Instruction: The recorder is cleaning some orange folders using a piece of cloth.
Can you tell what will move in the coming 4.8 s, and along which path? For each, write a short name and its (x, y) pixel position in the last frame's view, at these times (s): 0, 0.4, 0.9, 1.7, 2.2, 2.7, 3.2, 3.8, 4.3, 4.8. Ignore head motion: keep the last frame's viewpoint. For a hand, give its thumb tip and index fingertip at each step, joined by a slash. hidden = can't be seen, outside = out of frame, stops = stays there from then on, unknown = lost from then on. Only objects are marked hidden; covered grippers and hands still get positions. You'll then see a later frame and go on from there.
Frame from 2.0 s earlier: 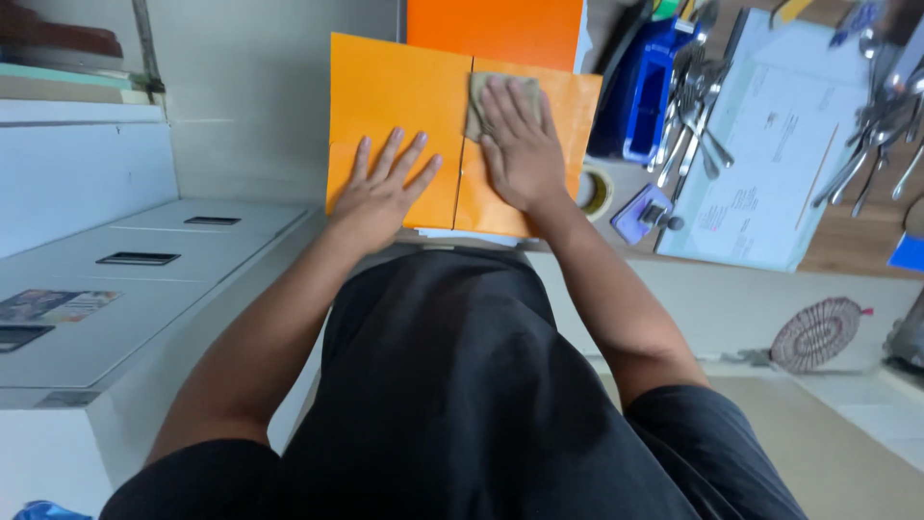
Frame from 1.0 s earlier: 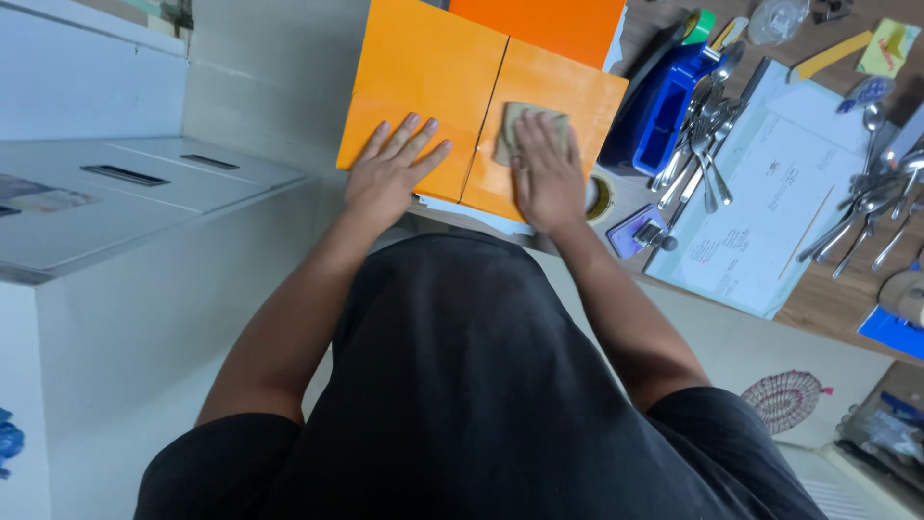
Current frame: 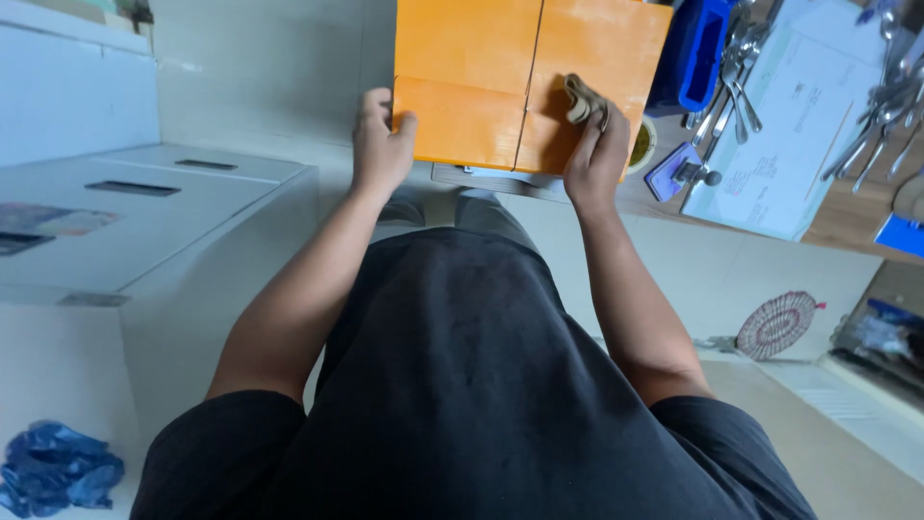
light orange folder with elastic band: (527, 79) (535, 84) (542, 88) (539, 99) (538, 107) (539, 96) (536, 81) (539, 80) (523, 80) (494, 98)
beige cleaning cloth: (585, 101) (442, 95) (509, 141) (453, 173) (474, 157) (491, 97) (477, 13) (417, 29) (390, 38) (597, 12)
left hand: (405, 117)/(390, 92) (423, 142)/(426, 133) (426, 143)/(439, 141) (428, 164)/(444, 165) (431, 167)/(441, 177) (434, 130)/(431, 129) (432, 131)/(428, 123) (436, 135)/(425, 138) (426, 141)/(415, 142) (395, 140)/(388, 134)
right hand: (590, 118)/(587, 94) (459, 96)/(454, 86) (506, 164)/(509, 146) (453, 207)/(447, 170) (475, 192)/(471, 152) (483, 128)/(495, 79) (459, 54)/outside (428, 48)/(418, 14) (403, 54)/(392, 21) (604, 34)/outside

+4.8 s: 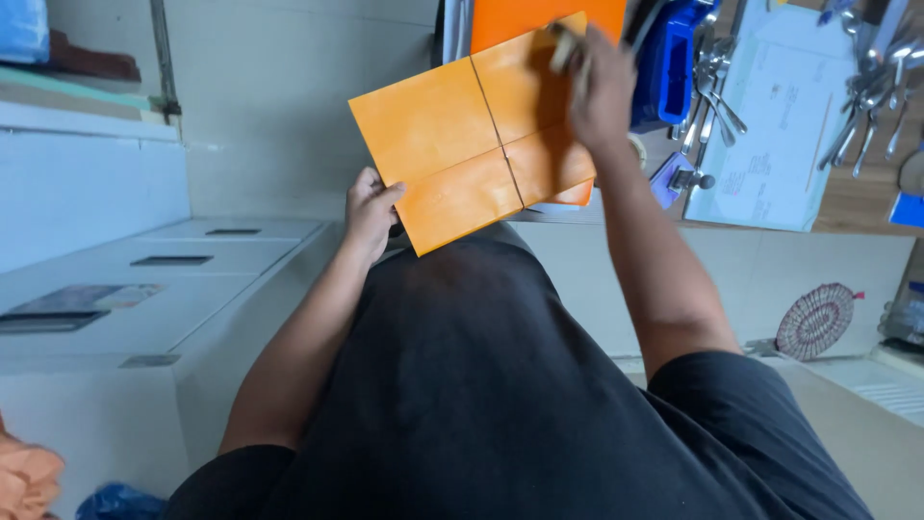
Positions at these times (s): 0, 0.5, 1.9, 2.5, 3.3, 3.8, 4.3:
light orange folder with elastic band: (487, 133) (496, 140) (562, 113) (541, 112) (534, 117) (533, 123) (529, 133)
beige cleaning cloth: (569, 48) (563, 74) (633, 104) (589, 159) (584, 141) (575, 135) (536, 165)
left hand: (402, 181)/(396, 177) (423, 183)/(424, 167) (563, 218)/(591, 178) (471, 176)/(465, 189) (473, 201)/(480, 203) (475, 204)/(481, 208) (467, 207)/(476, 209)
right hand: (578, 65)/(589, 31) (550, 101)/(555, 64) (643, 123)/(629, 111) (578, 185)/(580, 153) (557, 156)/(581, 129) (551, 159)/(572, 120) (532, 195)/(532, 154)

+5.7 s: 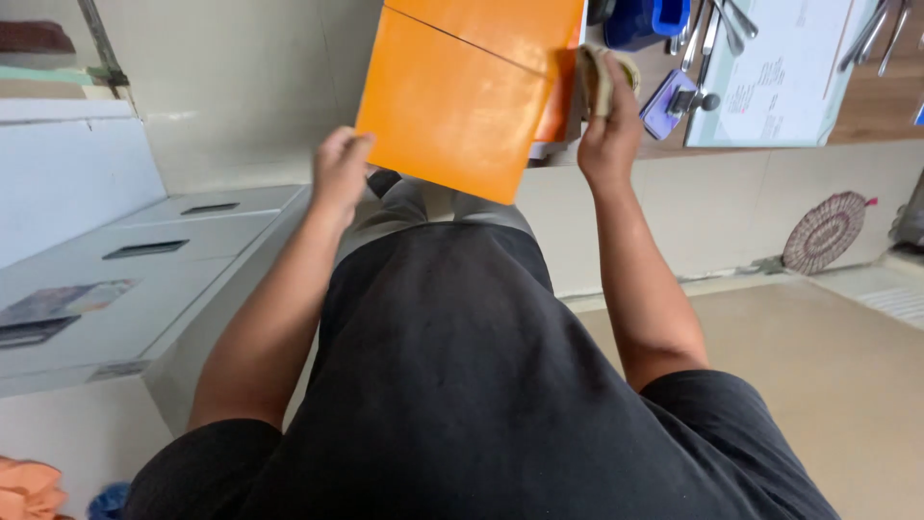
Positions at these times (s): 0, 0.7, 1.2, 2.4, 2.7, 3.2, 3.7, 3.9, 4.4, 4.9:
light orange folder with elastic band: (462, 51) (453, 39) (452, 40) (442, 55) (451, 46) (454, 41) (454, 44) (453, 55) (445, 38) (398, 1)
beige cleaning cloth: (602, 81) (523, 49) outside (487, 46) outside (535, 62) (483, 7) (534, 94) (524, 122) (545, 59)
left hand: (368, 132)/(376, 135) (356, 116)/(295, 89) (367, 94)/(309, 79) (341, 68)/(335, 56) (343, 64)/(338, 53) (348, 64)/(339, 54) (349, 66)/(338, 51) (344, 69)/(335, 56) (344, 55)/(336, 38) (285, 74)/(258, 49)
right hand: (603, 100)/(607, 57) (547, 85)/(519, 34) (541, 5)/outside (475, 91)/(456, 19) outside (550, 96)/(535, 22) (503, 45)/outside (540, 125)/(521, 79) (542, 153)/(511, 112) (569, 102)/(554, 60)

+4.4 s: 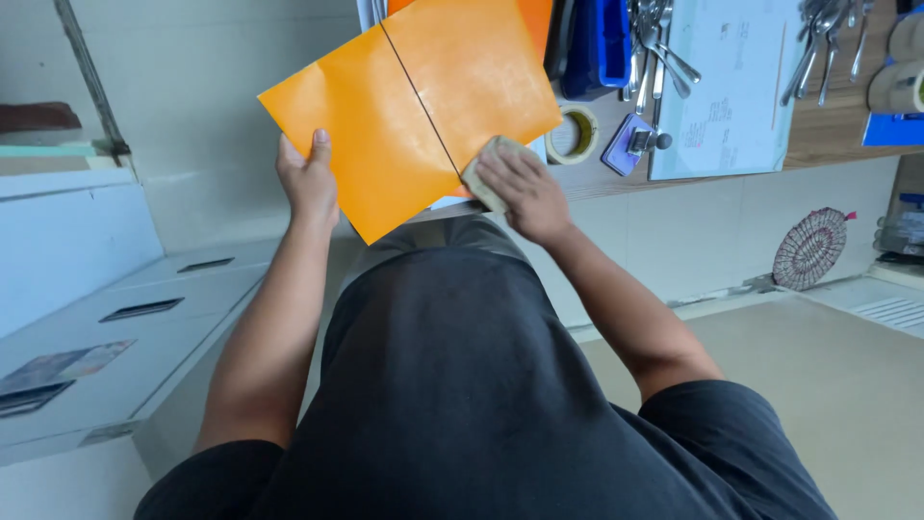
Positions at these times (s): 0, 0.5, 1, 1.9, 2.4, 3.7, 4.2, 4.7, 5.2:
light orange folder with elastic band: (413, 108) (363, 89) (377, 233) outside outside outside outside outside outside
beige cleaning cloth: (495, 172) (509, 117) (525, 98) stops
left hand: (322, 129)/(316, 115) (265, 156)/(241, 137) (322, 378)/(288, 358) outside outside outside outside outside outside
right hand: (509, 202)/(476, 168) (528, 156)/(510, 122) (488, 229)/(435, 208) (319, 492)/outside outside outside outside outside outside

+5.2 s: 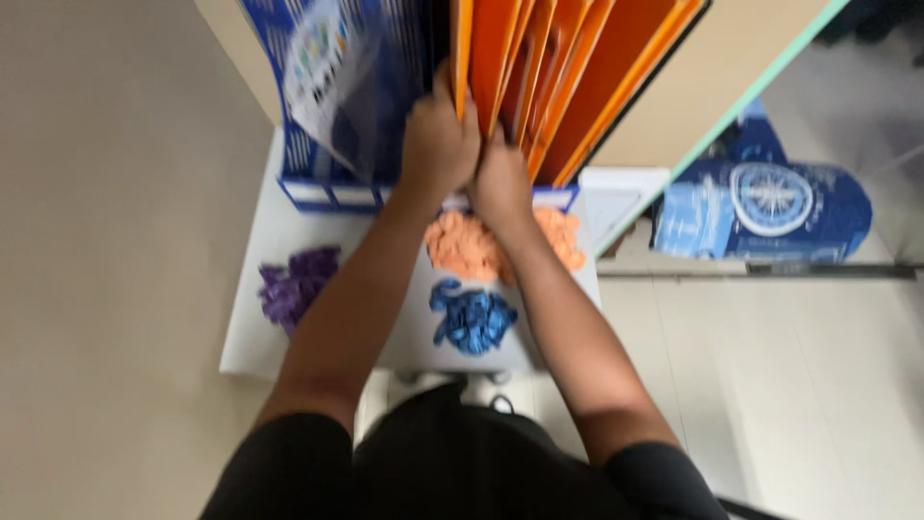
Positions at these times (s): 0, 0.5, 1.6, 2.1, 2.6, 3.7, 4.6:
light orange folder with elastic band: (462, 55) (464, 84) (491, 92) (477, 87) (477, 114) hidden hidden
bunch of orange folders: (563, 79) (563, 94) (581, 95) (578, 89) (564, 114) hidden hidden
left hand: (467, 90)/(450, 49) (466, 106)/(449, 74) (489, 158)/(455, 97) (478, 150)/(459, 91) (485, 171)/(459, 110) outside outside
right hand: (463, 148)/(484, 113) (464, 139)/(466, 117) (476, 180)/(476, 136) (465, 182)/(476, 133) (480, 198)/(501, 155) outside outside

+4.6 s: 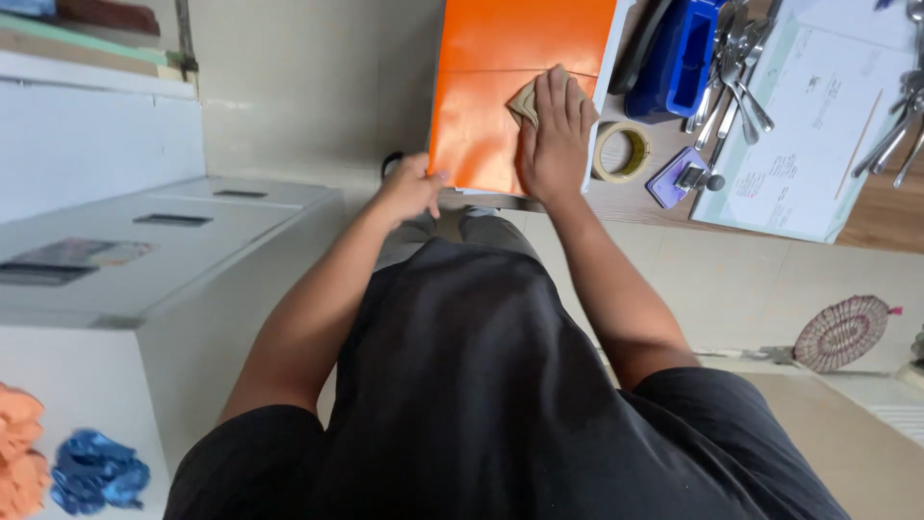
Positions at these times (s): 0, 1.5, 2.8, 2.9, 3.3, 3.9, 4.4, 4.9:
dark orange folder with elastic band: (523, 69) (514, 77) (524, 60) (522, 54) (521, 77) (542, 79) (540, 79) (523, 76)
beige cleaning cloth: (546, 104) (519, 135) (520, 177) stops
left hand: (446, 169)/(444, 177) (451, 86)/(445, 100) (454, 82)/(451, 74) (448, 72)/(451, 72) (439, 55)/(439, 55) (460, 50)/(469, 59) (462, 67)/(467, 61) (442, 69)/(451, 76)
right hand: (515, 133)/(526, 87) (505, 148)/(515, 102) (600, 70)/(605, 80) (600, 75)/(603, 80) (593, 109)/(595, 102) (627, 109)/(609, 118) (640, 82)/(623, 92) (620, 82)/(604, 93)

